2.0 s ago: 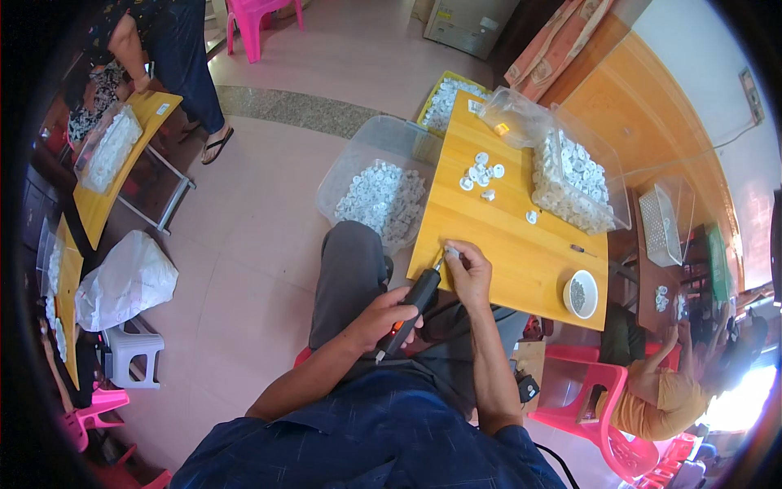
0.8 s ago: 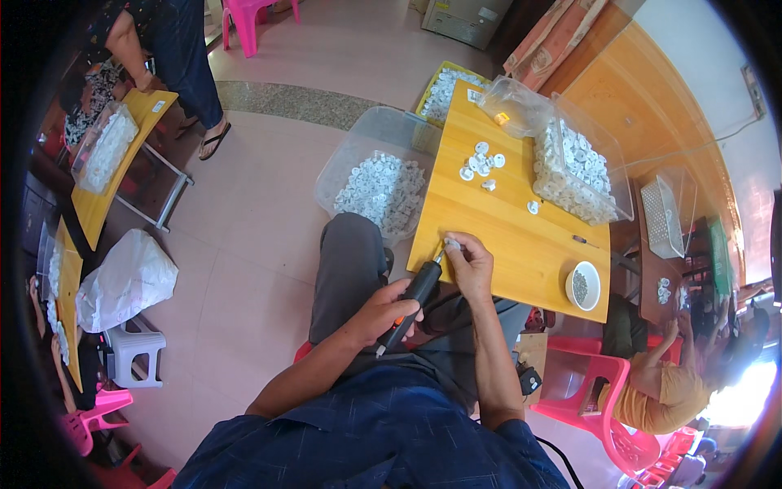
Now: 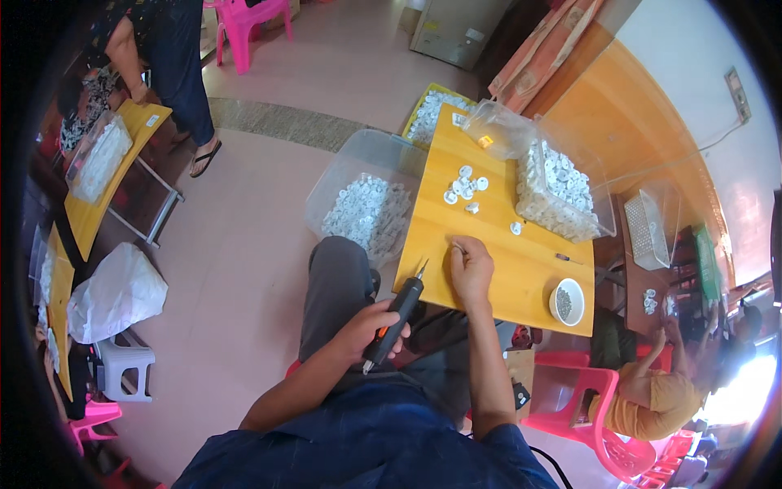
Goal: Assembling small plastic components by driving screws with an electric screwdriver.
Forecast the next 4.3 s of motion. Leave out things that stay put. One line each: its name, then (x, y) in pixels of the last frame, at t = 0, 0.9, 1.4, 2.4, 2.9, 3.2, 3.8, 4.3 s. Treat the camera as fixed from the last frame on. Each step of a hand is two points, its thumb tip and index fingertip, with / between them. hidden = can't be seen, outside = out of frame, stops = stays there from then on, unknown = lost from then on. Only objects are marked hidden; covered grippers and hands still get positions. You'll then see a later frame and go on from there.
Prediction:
black electric screwdriver: (396, 320) (393, 319) (392, 321) (394, 321) (393, 322) (395, 322) (397, 325) (409, 331)
left hand: (396, 316)/(407, 308) (394, 318)/(403, 307) (396, 321)/(404, 311) (396, 324)/(405, 313) (397, 324)/(404, 314) (399, 322)/(407, 314) (400, 325)/(408, 320) (411, 338)/(419, 327)
right hand: (456, 249)/(458, 237) (492, 257)/(498, 239) (566, 296)/(568, 295) (563, 276)/(562, 277) (561, 291)/(564, 295) (561, 291)/(566, 294) (545, 267)/(538, 273) (455, 265)/(448, 276)

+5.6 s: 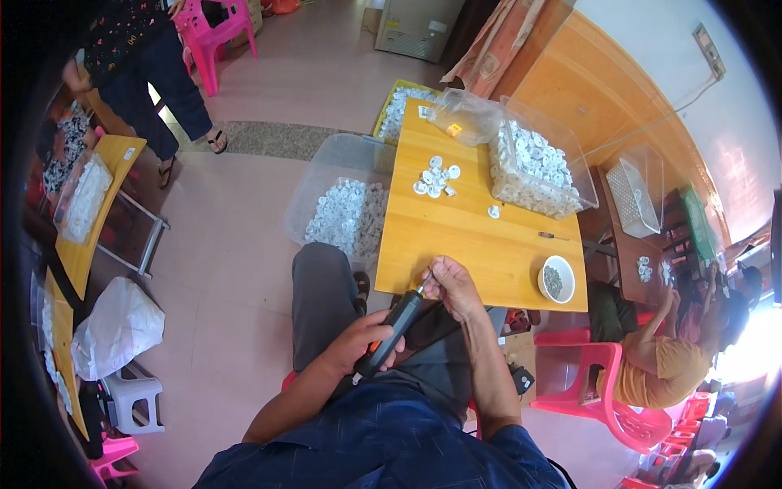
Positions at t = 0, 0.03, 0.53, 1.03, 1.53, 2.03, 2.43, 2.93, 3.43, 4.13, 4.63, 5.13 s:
small round white plastic part: (494, 211) (494, 211) (494, 211) (491, 212) (482, 233) (461, 250) (452, 260) (439, 266) (436, 266) (433, 267) stops
right hand: (438, 262)/(430, 272) (438, 263)/(429, 273) (445, 257)/(438, 249) (489, 216)/(493, 203) (489, 230)/(482, 225) (460, 252)/(465, 243) (448, 262)/(450, 249) (436, 266)/(433, 258) (434, 267)/(432, 260) (431, 269)/(429, 262) (431, 270)/(428, 263) (428, 275)/(426, 268)

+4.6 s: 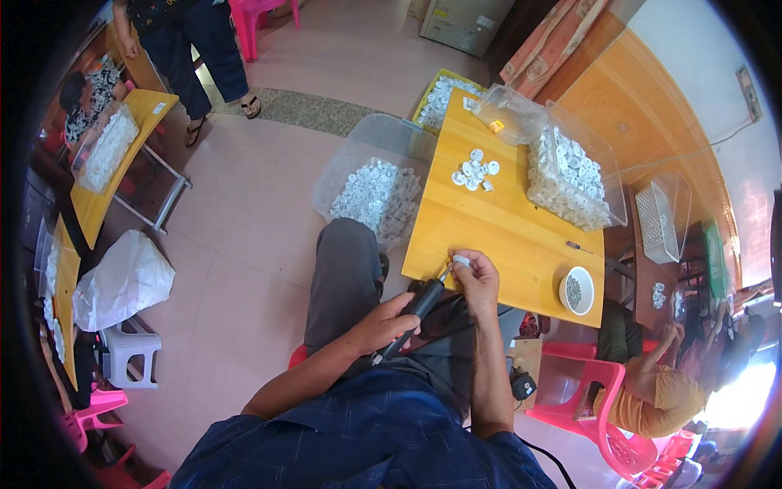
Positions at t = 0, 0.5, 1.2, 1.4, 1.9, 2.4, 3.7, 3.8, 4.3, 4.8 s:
black electric screwdriver: (413, 315) (413, 317) (408, 308) (402, 304) (394, 299) (408, 310) (414, 316) stops
small round white plastic part: (461, 260) (460, 266) (480, 252) (484, 248) (484, 250) (487, 235) (491, 211) stops
left hand: (417, 320)/(423, 312) (416, 319)/(422, 312) (412, 310)/(419, 304) (405, 300)/(413, 298) (393, 287)/(406, 283) (409, 307)/(420, 299) (416, 319)/(426, 310) (416, 321)/(426, 308) stops
right hand: (457, 262)/(456, 254) (454, 267)/(453, 260) (476, 252)/(473, 246) (481, 247)/(480, 241) (482, 247)/(479, 242) (489, 252)/(495, 239) (459, 253)/(452, 255) (458, 253)/(450, 258) (460, 251)/(458, 250) (455, 253)/(454, 250)

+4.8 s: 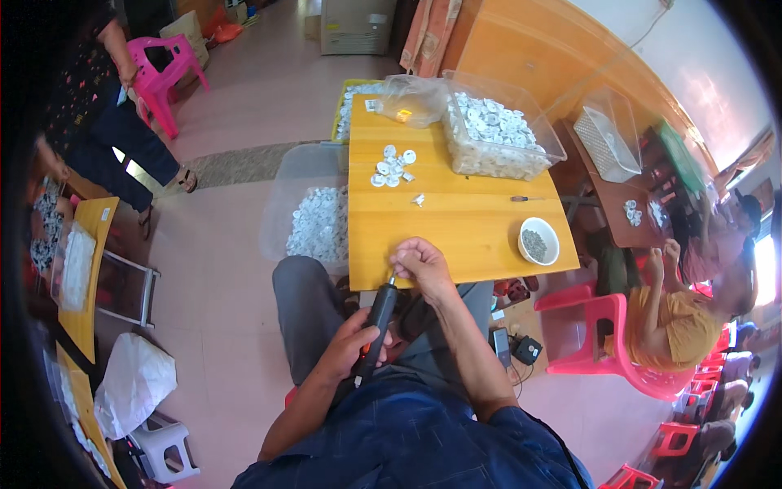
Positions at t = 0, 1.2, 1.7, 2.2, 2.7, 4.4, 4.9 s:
small round white plastic part: (418, 199) (417, 198) (421, 228) (401, 248) stops
right hand: (399, 252)/(398, 250) (420, 195)/(426, 196) (419, 230)/(420, 222) (403, 249)/(401, 242) (399, 253)/(397, 247) (399, 253)/(397, 246) (394, 250)/(392, 251)

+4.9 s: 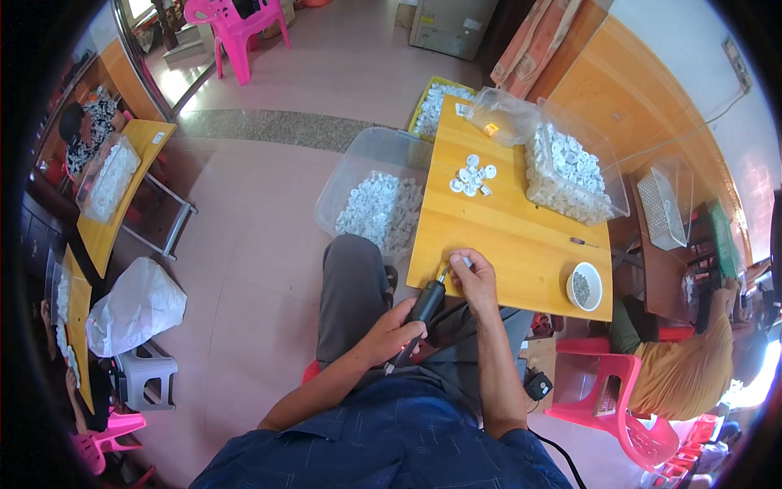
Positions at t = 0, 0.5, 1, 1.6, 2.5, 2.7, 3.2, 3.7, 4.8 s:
right hand: (453, 256)/(450, 256) (462, 260)/(460, 266) (458, 264)/(456, 272) (451, 264)/(452, 271) (461, 273)/(459, 261) (462, 267)/(464, 258) (455, 267)/(456, 256) stops

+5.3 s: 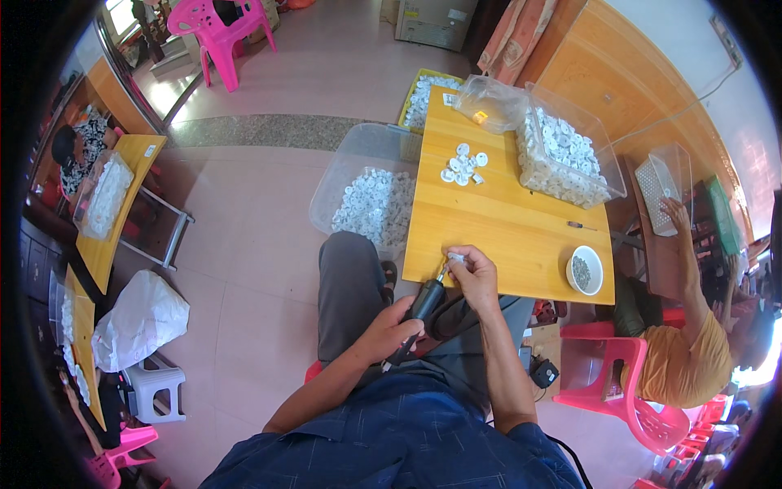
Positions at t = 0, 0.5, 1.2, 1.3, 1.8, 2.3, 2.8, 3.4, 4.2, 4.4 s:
black electric screwdriver: (418, 318) (417, 317) (416, 317) (416, 317) (416, 318) (416, 318) (404, 311) stops
small round white plastic part: (456, 258) (454, 258) (455, 258) (454, 258) (454, 259) (454, 258) (471, 241) (494, 202) (476, 183) (478, 185)
left hand: (422, 326)/(427, 310) (420, 324)/(428, 309) (420, 325)/(427, 309) (420, 325)/(427, 310) (420, 326)/(426, 312) (420, 323)/(426, 309) (409, 316)/(416, 297) stops
right hand: (451, 260)/(448, 252) (450, 260)/(448, 253) (448, 261)/(447, 254) (449, 261)/(447, 255) (449, 261)/(446, 255) (447, 262)/(446, 254) (463, 239)/(464, 236) (487, 214)/(501, 194) (478, 188)/(480, 183) (478, 191)/(483, 180)

